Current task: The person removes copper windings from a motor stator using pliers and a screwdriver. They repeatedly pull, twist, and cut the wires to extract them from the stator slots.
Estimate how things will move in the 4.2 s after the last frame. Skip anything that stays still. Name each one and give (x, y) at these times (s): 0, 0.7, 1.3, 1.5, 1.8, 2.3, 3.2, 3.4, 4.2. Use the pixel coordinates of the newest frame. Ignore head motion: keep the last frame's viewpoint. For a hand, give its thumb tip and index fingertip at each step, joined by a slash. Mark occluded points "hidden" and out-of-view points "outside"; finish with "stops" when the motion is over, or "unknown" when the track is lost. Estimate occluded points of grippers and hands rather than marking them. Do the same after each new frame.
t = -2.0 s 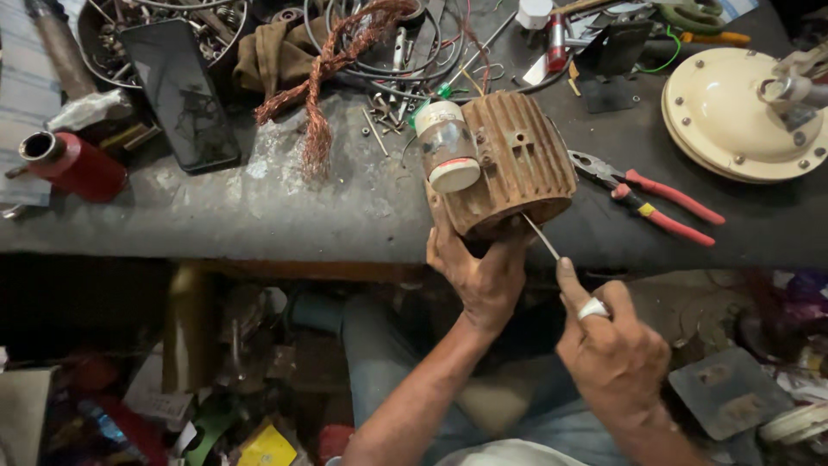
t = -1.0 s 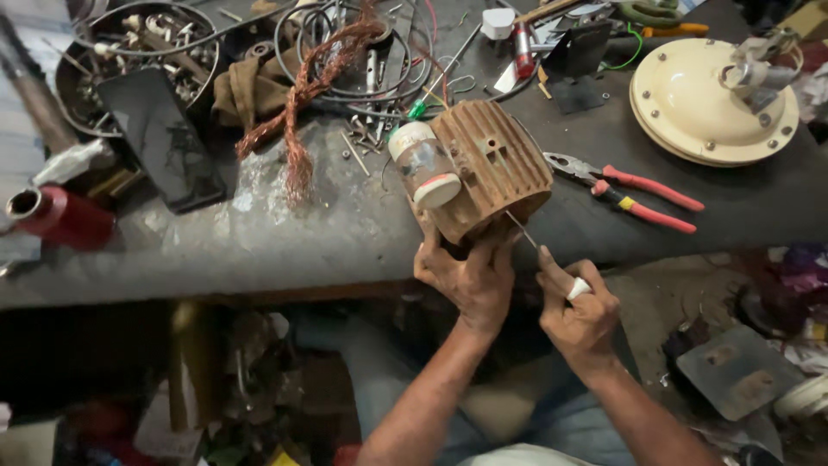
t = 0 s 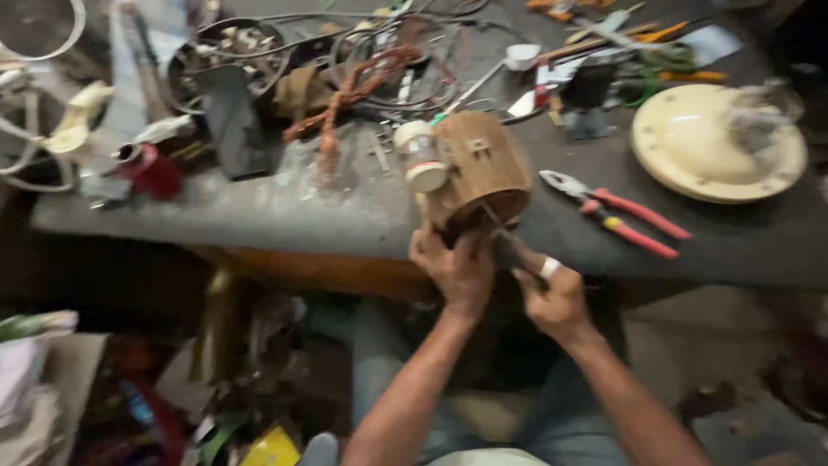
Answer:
red-handled pliers: (604, 210) (604, 210) (600, 204) (604, 233) (585, 277) (531, 271) (524, 275) (515, 272) (522, 273)
green-handled screwdriver: (510, 238) (559, 194) (600, 157) stops
left hand: (491, 231)/(479, 223) (491, 228)/(485, 216) (478, 231)/(485, 216) (492, 225)/(488, 209) (482, 226)/(483, 207) (490, 232)/(488, 222) (483, 239)/(475, 235) (480, 239)/(462, 235) (478, 237)/(474, 226)
right hand: (519, 268)/(517, 240) (639, 254)/(650, 234) (611, 237)/(630, 221) (624, 266)/(636, 247) (603, 318)/(591, 294) (567, 302)/(529, 282) (521, 316)/(529, 301) (520, 305)/(523, 287) (522, 295)/(518, 285)

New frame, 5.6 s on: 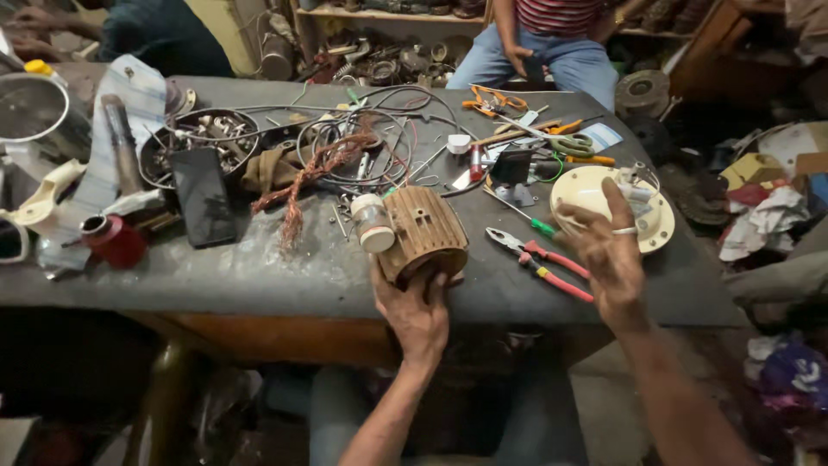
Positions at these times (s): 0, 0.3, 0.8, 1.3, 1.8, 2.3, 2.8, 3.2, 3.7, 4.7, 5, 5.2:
rusty finned motor stator with capacitor: (417, 236) (417, 233) (421, 236) (418, 241) (419, 240) (412, 227) (417, 240) (419, 242) (418, 242) (423, 224) (418, 218) (423, 216)
red-handled pliers: (534, 259) (534, 259) (534, 259) (534, 259) (534, 259) (534, 259) (534, 259) (534, 259) (534, 259) (552, 289) (545, 266) (545, 266)
right hand: (560, 259)/(607, 189) (573, 250)/(582, 239) (621, 175)/(644, 167) (639, 136)/(652, 125) (641, 125)/(658, 112) (627, 155)/(648, 137) (630, 187)/(646, 179) (639, 178)/(660, 170) (634, 125)/(703, 47) (558, 318)/(577, 297) (541, 231)/(544, 212) (539, 216)/(545, 206)

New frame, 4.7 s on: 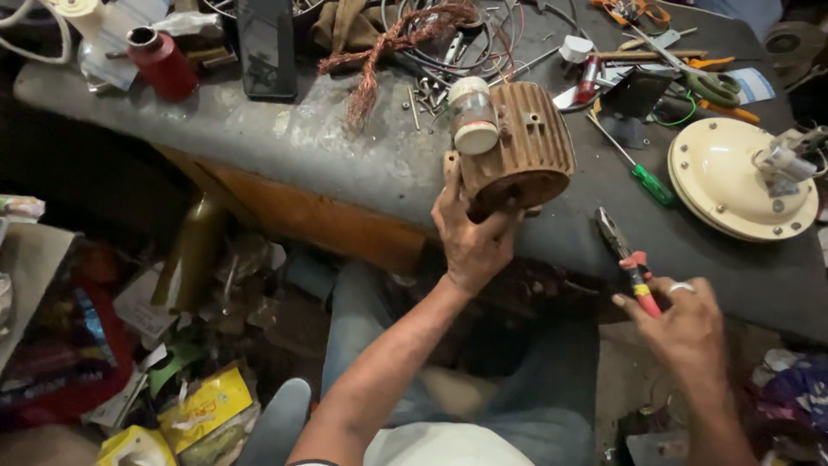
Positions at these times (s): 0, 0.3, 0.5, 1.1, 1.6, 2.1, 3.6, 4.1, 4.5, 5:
red-handled pliers: (634, 267) (634, 242) stops
green-handled screwdriver: (633, 163) (624, 158) (632, 151) (596, 242) (589, 226) (585, 212) (589, 205) (553, 218) (616, 230) (690, 245)
left hand: (518, 211)/(513, 205) (520, 205)/(507, 196) (518, 204)/(506, 197) (536, 205)/(511, 192) (534, 197)/(512, 183) (530, 193)/(516, 185) (520, 199)/(517, 188) (523, 204)/(513, 191) (518, 210)/(507, 197) (531, 202)/(508, 185)
right hand: (620, 296)/(650, 280) (636, 192)/(649, 170) (635, 172)/(645, 162) (615, 277)/(615, 243) (607, 247)/(601, 219) (612, 261)/(597, 217) (607, 224)/(587, 209) (554, 239)/(554, 219) (534, 209)/(545, 212) (672, 249)/(684, 231)

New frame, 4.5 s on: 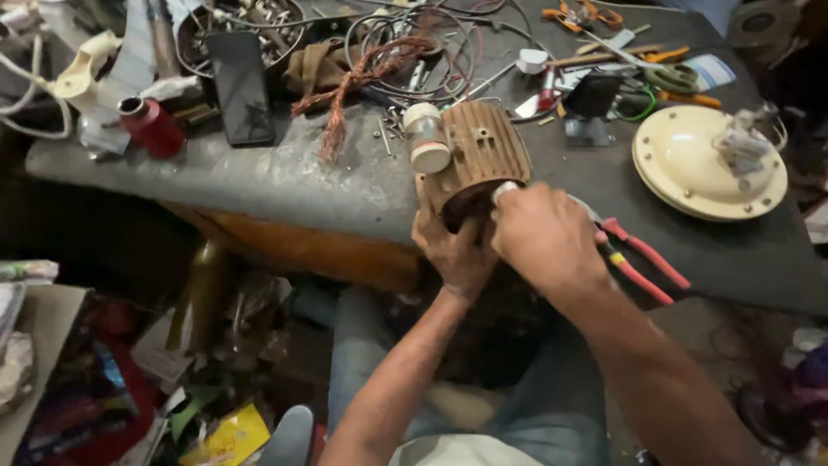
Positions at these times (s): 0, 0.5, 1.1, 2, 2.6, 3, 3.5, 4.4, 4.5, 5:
red-handled pliers: (618, 246) (618, 246) (595, 246) (520, 254) (499, 263) (493, 252) (494, 257) (600, 200) stops
green-handled screwdriver: (581, 225) (658, 230) (639, 195) stops
left hand: (491, 217)/(478, 206) (499, 208)/(476, 195) (482, 205)/(458, 195) (481, 223)/(478, 206) (461, 210)/(430, 189) (459, 213)/(429, 187) (455, 214)/(430, 189) (484, 216)/(472, 191) (482, 220)/(477, 192) (476, 233)/(483, 205)
right hand: (501, 214)/(512, 215) (648, 237)/(659, 218) (593, 278)/(610, 255) (556, 275)/(541, 274) (519, 282)/(508, 282) (499, 289)/(503, 266) (498, 300)/(503, 284) (552, 242)/(568, 209) (505, 240)/(525, 200) (490, 219)/(496, 204)

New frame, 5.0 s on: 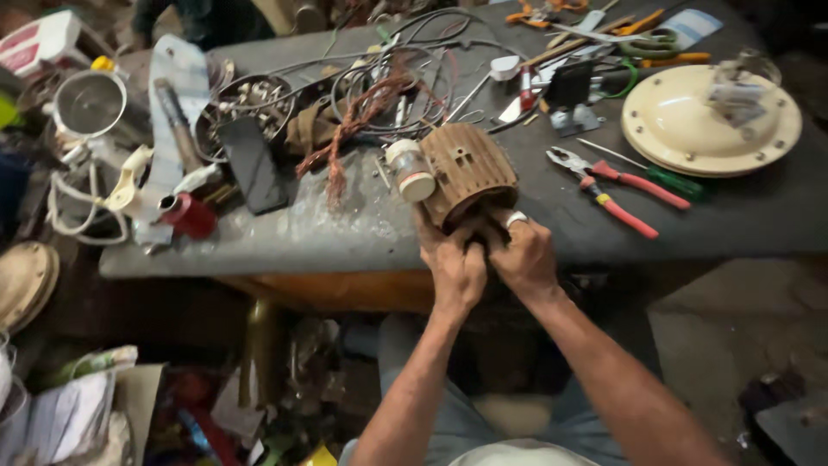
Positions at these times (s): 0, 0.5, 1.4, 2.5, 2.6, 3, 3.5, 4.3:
left hand: (476, 242)/(477, 216) (470, 244)/(475, 215) (467, 240)/(466, 217) (476, 238)/(465, 216) (470, 241)/(465, 217) (459, 241)/(445, 215) (429, 135)/(413, 132) (404, 161)/(399, 135)
right hand: (489, 226)/(491, 211) (505, 221)/(508, 203) (498, 217)/(502, 217) (488, 217)/(489, 222) (490, 221)/(497, 222) (494, 253)/(497, 228) (497, 122)/(487, 124) (556, 228)/(563, 202)

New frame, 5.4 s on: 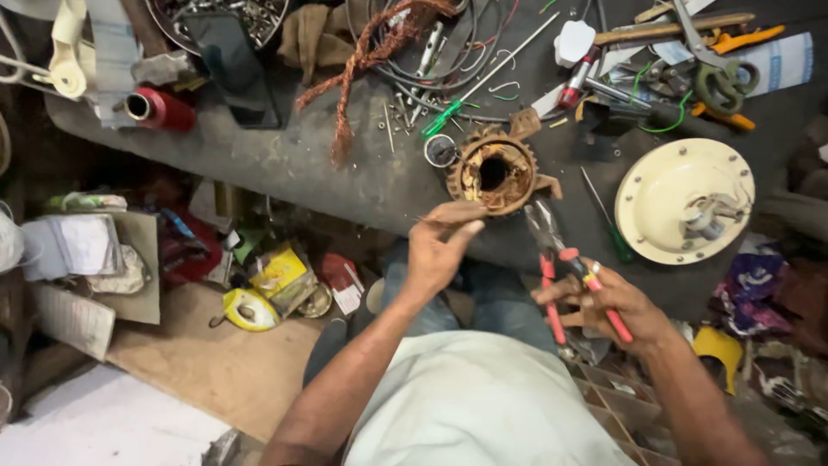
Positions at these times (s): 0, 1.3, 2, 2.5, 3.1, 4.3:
rusty finned motor stator with capacitor: (494, 171) (500, 178) (500, 182) (506, 185) (503, 190) (489, 180)
red-handled pliers: (564, 268) (526, 238) (511, 251) (523, 246) (516, 256) (533, 278)
left hand: (483, 223)/(487, 210) (510, 135)/(494, 140) (509, 141)/(499, 143) (513, 145)/(498, 152) (513, 150)/(497, 154) (485, 157)/(479, 148)
right hand: (587, 302)/(550, 267) (530, 270)/(527, 237) (509, 287)/(524, 250) (517, 282)/(524, 248) (512, 285)/(530, 259) (515, 303)/(530, 289)

